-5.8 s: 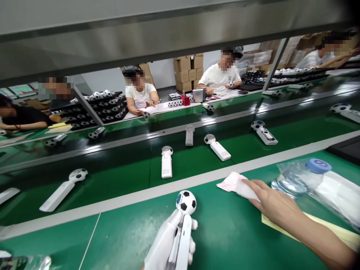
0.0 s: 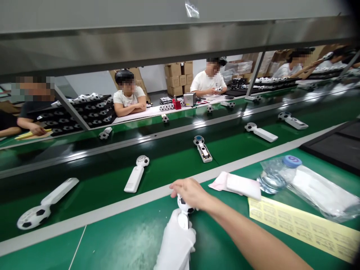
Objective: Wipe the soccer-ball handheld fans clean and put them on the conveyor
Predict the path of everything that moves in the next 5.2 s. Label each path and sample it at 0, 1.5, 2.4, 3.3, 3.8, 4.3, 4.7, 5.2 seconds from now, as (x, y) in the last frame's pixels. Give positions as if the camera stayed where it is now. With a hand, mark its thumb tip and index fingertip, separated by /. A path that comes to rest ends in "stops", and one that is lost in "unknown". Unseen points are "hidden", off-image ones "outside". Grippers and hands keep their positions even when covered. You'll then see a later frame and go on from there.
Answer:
soccer-ball handheld fan: hidden (184, 207) (179, 159) (173, 209) (164, 210) (160, 174) (158, 155) (181, 162)
soccer-ball handheld fan: (48, 204) (48, 204) (48, 204) (48, 204) (48, 204) (48, 204) (48, 204) (134, 176)
soccer-ball handheld fan: (137, 174) (137, 174) (192, 154) (215, 148) stops
right hand: (174, 193)/(170, 195) (195, 173)/(192, 172) (194, 173)/(191, 176) (194, 175)/(192, 177) (194, 176)/(192, 177) (193, 176)/(192, 178) (192, 178)/(191, 179) (188, 179)/(185, 179)

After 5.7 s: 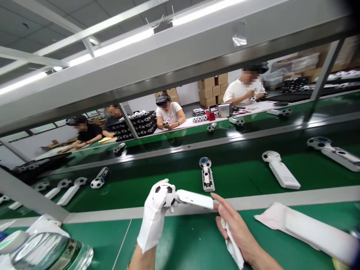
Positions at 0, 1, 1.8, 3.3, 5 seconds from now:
soccer-ball handheld fan: (183, 198) (192, 218) (195, 215) (202, 247) (200, 175)
crumpled white cloth: (233, 245) (223, 258) (224, 258) hidden hidden
left hand: (167, 189)/(166, 181) (200, 202)/(202, 198) unknown
right hand: (217, 205)/(211, 196) (205, 220)/outside (205, 219)/(200, 248) (202, 212)/(199, 205) unknown

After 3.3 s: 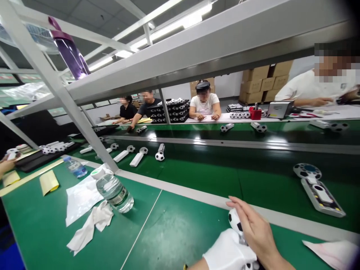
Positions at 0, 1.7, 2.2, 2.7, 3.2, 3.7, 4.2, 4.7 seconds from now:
soccer-ball handheld fan: (242, 236) (239, 171) stops
soccer-ball handheld fan: (160, 152) (160, 152) (179, 151) (206, 162) (248, 193) (241, 187) (231, 197) (237, 199)
crumpled white cloth: hidden hidden hidden (253, 229) (264, 257) (257, 264) (241, 248) hidden
left hand: (256, 246)/(259, 246) (166, 193)/(160, 180) (185, 155)/(177, 151) (187, 163)/(186, 160) (199, 189)/(200, 175) (199, 186)/(202, 177) (208, 192)/(213, 186) (209, 197)/(216, 191)

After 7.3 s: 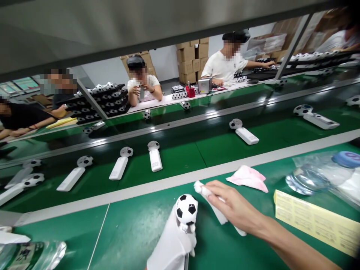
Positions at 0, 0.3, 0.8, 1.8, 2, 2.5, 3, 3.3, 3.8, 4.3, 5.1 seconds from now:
soccer-ball handheld fan: (186, 227) (191, 221) (187, 222) (172, 209) (177, 203) (198, 138) stops
soccer-ball handheld fan: (154, 156) (154, 156) (154, 156) (154, 156) (154, 156) (154, 156) (188, 162) (212, 167) (198, 189) (190, 191) (177, 164)
long white wiping pad: (212, 202) (206, 203) (202, 201) (222, 195) (222, 196) (224, 189) (228, 184) (227, 186) (224, 190) stops
crumpled white cloth: (240, 228) hidden hidden (238, 222) (237, 220) (230, 196) (233, 191) (232, 199) (235, 213) (236, 214) (231, 205)
left hand: (189, 220)/(194, 213) (188, 218)/(194, 213) (188, 223)/(192, 214) (164, 202)/(178, 195) (165, 195)/(180, 193) (175, 146)/(171, 143) unknown
right hand: (208, 197)/(196, 195) (205, 201)/(193, 201) (210, 212)/(191, 204) (219, 189)/(214, 179) (219, 191)/(214, 179) (219, 188)/(213, 177) (224, 182)/(219, 174) (222, 183)/(217, 173) (221, 186)/(217, 175) (221, 187)/(217, 176) (220, 192)/(214, 178)

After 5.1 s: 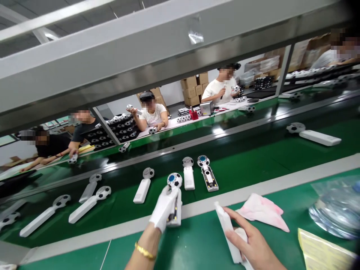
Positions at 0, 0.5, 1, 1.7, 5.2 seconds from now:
soccer-ball handheld fan: (174, 199) (183, 174) stops
soccer-ball handheld fan: (188, 173) (193, 168) (195, 213) (182, 232) (179, 237)
long white wiping pad: (228, 232) (229, 221) (229, 223) (231, 231) (230, 230)
crumpled white cloth: (244, 249) (243, 229) (246, 241) (250, 260) (249, 259)
left hand: (179, 189)/(178, 187) (205, 176)/(194, 161) (203, 208)/(201, 206) (184, 221)/(190, 220) (187, 248)/(185, 242)
right hand: (228, 230)/(222, 211) (230, 219)/(225, 204) (231, 218)/(225, 200) (228, 225)/(225, 207) (229, 226)/(227, 207)

